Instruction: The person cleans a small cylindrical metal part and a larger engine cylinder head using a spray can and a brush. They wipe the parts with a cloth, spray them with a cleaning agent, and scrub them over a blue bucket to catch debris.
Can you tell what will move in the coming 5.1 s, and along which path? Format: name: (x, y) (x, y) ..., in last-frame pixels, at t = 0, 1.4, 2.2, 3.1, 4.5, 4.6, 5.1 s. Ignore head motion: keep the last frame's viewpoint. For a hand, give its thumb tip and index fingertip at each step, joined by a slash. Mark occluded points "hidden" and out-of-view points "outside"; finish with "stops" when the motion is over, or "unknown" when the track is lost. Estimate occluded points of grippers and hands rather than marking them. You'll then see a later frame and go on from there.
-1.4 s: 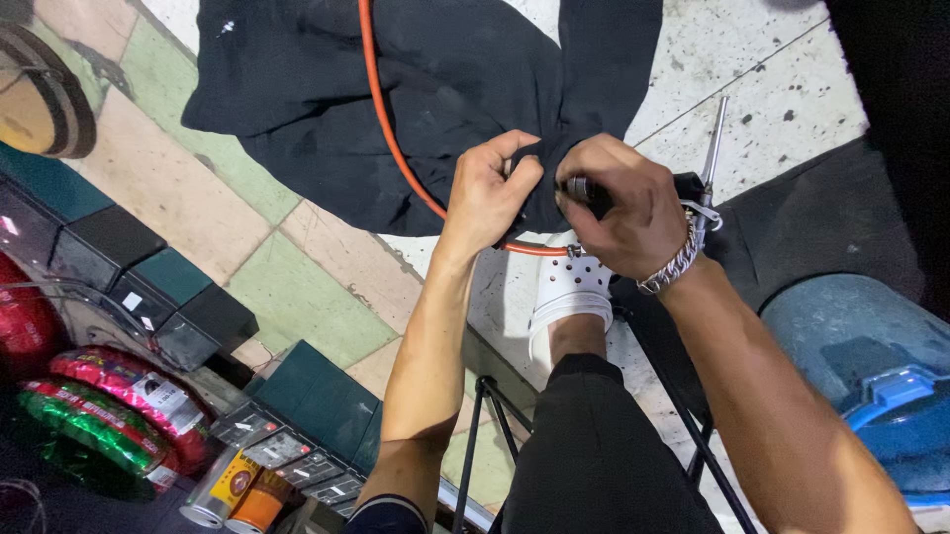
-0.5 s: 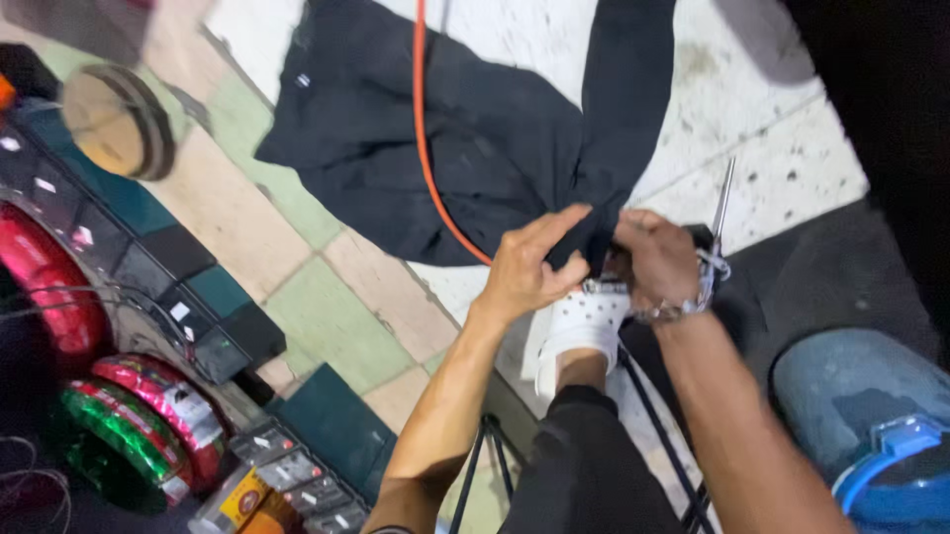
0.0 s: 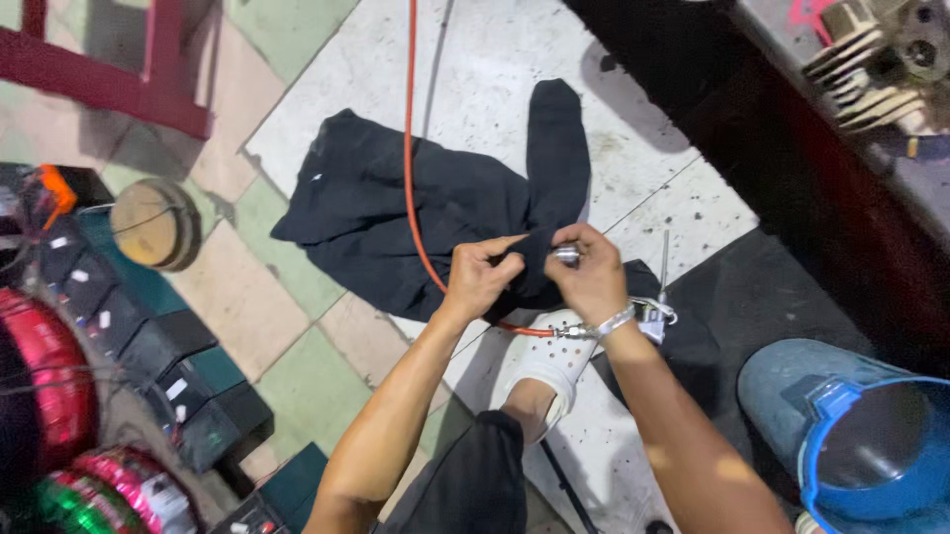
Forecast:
small cylindrical metal camshaft: (567, 255) (557, 252) (556, 241) (543, 256) (552, 253) (557, 238) (562, 233)
black cloth garment: (438, 208) (441, 189) (451, 190) (449, 182) (430, 181) (435, 186) (441, 184)
left hand: (518, 258)/(529, 239) (510, 220)/(522, 237) (503, 217)/(510, 220) (523, 216)/(511, 233) (515, 206)/(510, 201) (502, 207)/(496, 204) (455, 231)/(492, 208)
right hand: (545, 258)/(552, 242) (533, 246)/(546, 239) (545, 252)/(558, 218) (535, 262)/(533, 236) (534, 251)/(553, 248) (553, 242)/(571, 242) (571, 242)/(573, 242)

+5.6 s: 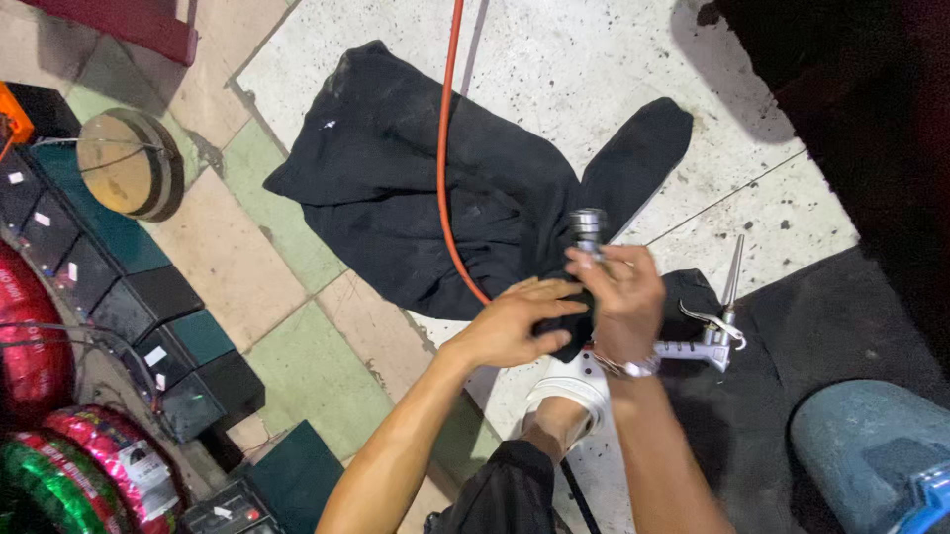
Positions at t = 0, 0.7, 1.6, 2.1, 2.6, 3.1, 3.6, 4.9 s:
small cylindrical metal camshaft: (589, 237) (525, 242) (503, 194) (500, 191) (493, 195) (496, 213) (501, 217) (501, 231)
metal air blow gun with orange hose: (717, 338) (709, 340) (561, 295) (560, 289) (569, 300) (550, 292) (537, 287) (606, 258)
left hand: (565, 339)/(582, 306) (545, 260)/(507, 221) (511, 212)/(499, 177) (507, 209)/(494, 175) (506, 220)/(484, 175) (508, 244)/(494, 186) (513, 248)/(499, 189) (506, 265)/(493, 197)
right hand: (586, 262)/(599, 255) (707, 331)/(687, 321) (550, 288)/(554, 320) (553, 280)/(554, 324) (581, 318)/(565, 300) (546, 295)/(559, 293) (533, 296)/(545, 280) (616, 244)/(574, 232)

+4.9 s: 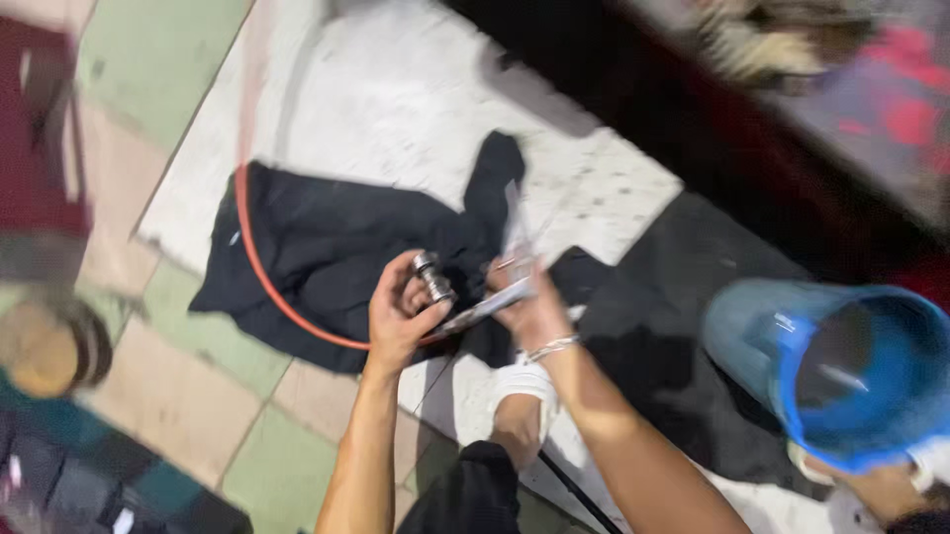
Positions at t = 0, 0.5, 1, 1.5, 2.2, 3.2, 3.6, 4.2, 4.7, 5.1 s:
small cylindrical metal camshaft: (433, 279) (586, 403) outside outside outside (830, 469) (837, 471) (830, 466) (825, 467) (831, 475)
metal air blow gun with orange hose: (517, 274) (705, 473) stops
left hand: (446, 306)/(419, 254) (586, 417)/(596, 374) outside outside outside (824, 478)/(857, 455) (833, 487)/(855, 460) (833, 491)/(837, 453) (822, 488)/(835, 456) (814, 490)/(847, 464)
right hand: (541, 259)/(505, 260) outside/(689, 510) outside outside outside outside outside outside outside outside

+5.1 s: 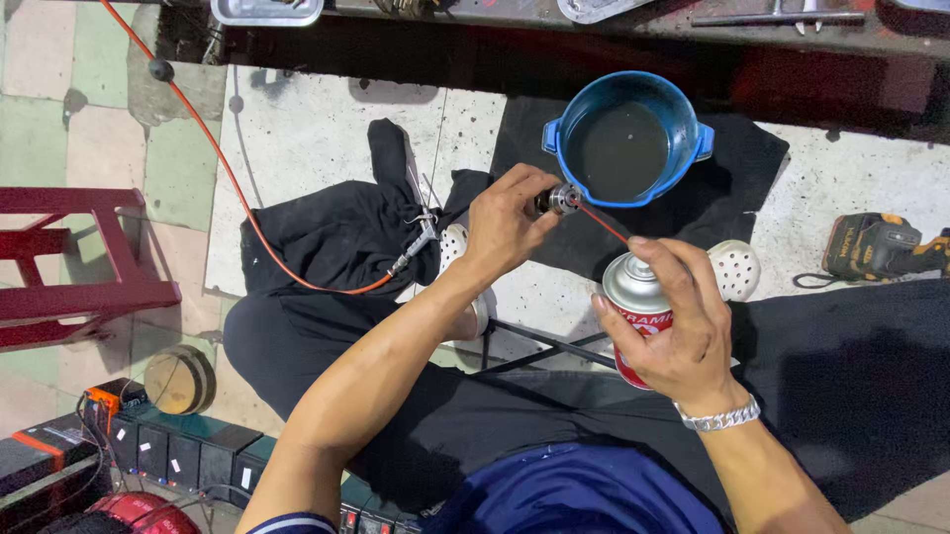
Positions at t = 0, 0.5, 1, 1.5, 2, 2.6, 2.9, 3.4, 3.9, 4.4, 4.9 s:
red spray can with straw: (641, 317) (645, 319) (643, 318) (633, 318) (624, 305) (625, 302) (629, 305) (626, 307) (616, 308) stops
left hand: (559, 216)/(557, 185) (560, 208)/(559, 182) (569, 215)/(562, 188) (546, 180)/(536, 198) stops
right hand: (599, 303)/(637, 240) (603, 302)/(640, 240) (602, 302)/(639, 237) (591, 316)/(618, 257) (579, 312)/(602, 251) (581, 305)/(606, 248) (584, 305)/(609, 248) (583, 308)/(605, 251) (575, 313)/(591, 259) (575, 308)/(593, 253) (577, 305)/(597, 252)

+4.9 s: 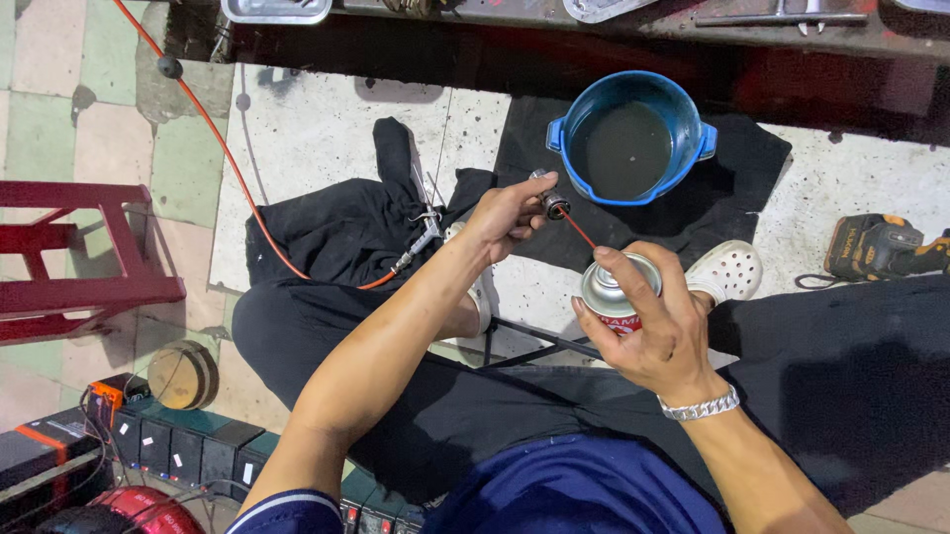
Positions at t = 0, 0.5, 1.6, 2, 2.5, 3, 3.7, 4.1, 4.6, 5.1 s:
red spray can with straw: (620, 301) (642, 313) (622, 294) (623, 294) (624, 291) (625, 286) (619, 290) (616, 290) (615, 293) (628, 298)
left hand: (550, 176)/(545, 199) (557, 184)/(548, 204) (551, 207)/(550, 180) (556, 211)/(554, 184) (556, 221)/(560, 189) (557, 228)/(567, 195) (557, 208)/(551, 183) (557, 204)/(548, 185) (557, 200)/(544, 184) (536, 181)/(535, 194)
right hand: (579, 302)/(600, 249) (602, 297)/(643, 236) (584, 293)/(605, 239) (586, 291)/(605, 236) (587, 288)/(608, 233) (587, 285)/(609, 228) (582, 290)/(600, 236) (580, 293)/(598, 237) (579, 294)/(596, 235) (589, 287)/(614, 228)

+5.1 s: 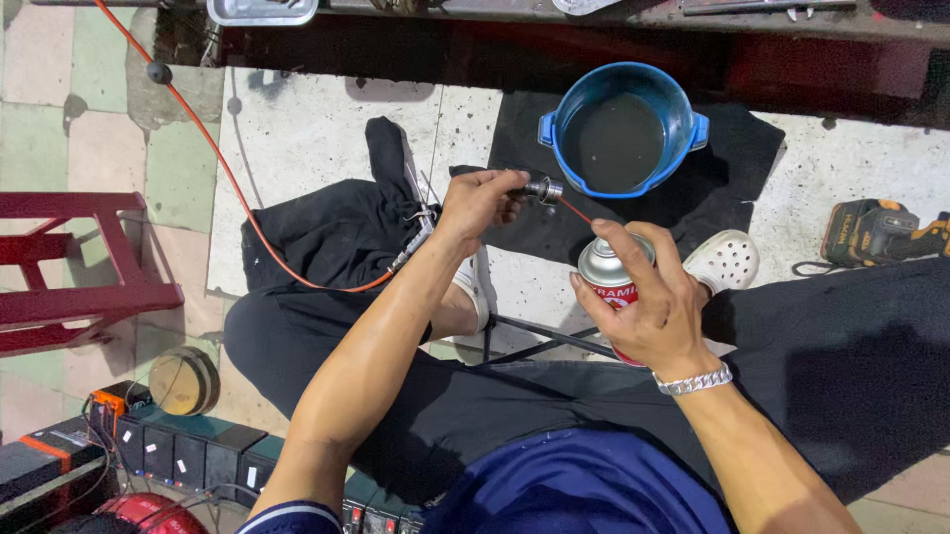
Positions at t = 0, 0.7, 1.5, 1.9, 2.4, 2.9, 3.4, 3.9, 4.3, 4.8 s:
small cylindrical metal camshaft: (537, 190) (539, 194) (549, 192) (551, 193) (556, 194) (561, 196) (559, 196) (558, 193) (565, 190) (545, 180)
red spray can with straw: (616, 289) (616, 284) (606, 289) (608, 288) (613, 290) (609, 292) (614, 291) (629, 292) (638, 289) (645, 293)
left hand: (522, 177)/(521, 189) (524, 180)/(528, 201) (531, 179)/(533, 208) (534, 184)/(536, 206) (547, 212)/(549, 200) (549, 219)/(548, 194) (547, 219)/(548, 189) (542, 213)/(549, 182) (531, 209)/(550, 179) (535, 199)/(531, 185)
right hand: (577, 280)/(599, 221) (577, 279)/(596, 221) (569, 289)/(587, 232) (568, 284)/(588, 228) (574, 283)/(595, 226) (570, 288)/(590, 232) (575, 283)/(597, 224) (587, 273)/(613, 214) (596, 269)/(628, 207) (604, 265)/(643, 204)

